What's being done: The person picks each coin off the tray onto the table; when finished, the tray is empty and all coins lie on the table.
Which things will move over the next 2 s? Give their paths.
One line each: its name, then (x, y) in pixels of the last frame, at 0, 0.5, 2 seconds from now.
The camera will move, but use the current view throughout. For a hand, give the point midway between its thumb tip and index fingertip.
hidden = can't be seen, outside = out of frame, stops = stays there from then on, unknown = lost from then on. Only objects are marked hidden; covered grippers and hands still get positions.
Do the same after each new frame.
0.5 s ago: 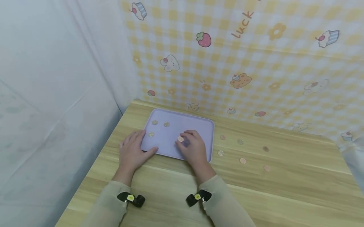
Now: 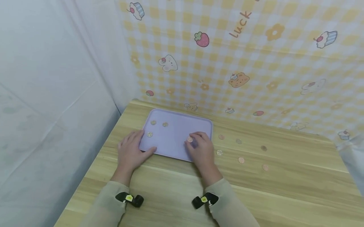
shiny copper coin: (190, 139) (205, 144) (263, 156)
right hand: (186, 139) (201, 144) (260, 156)

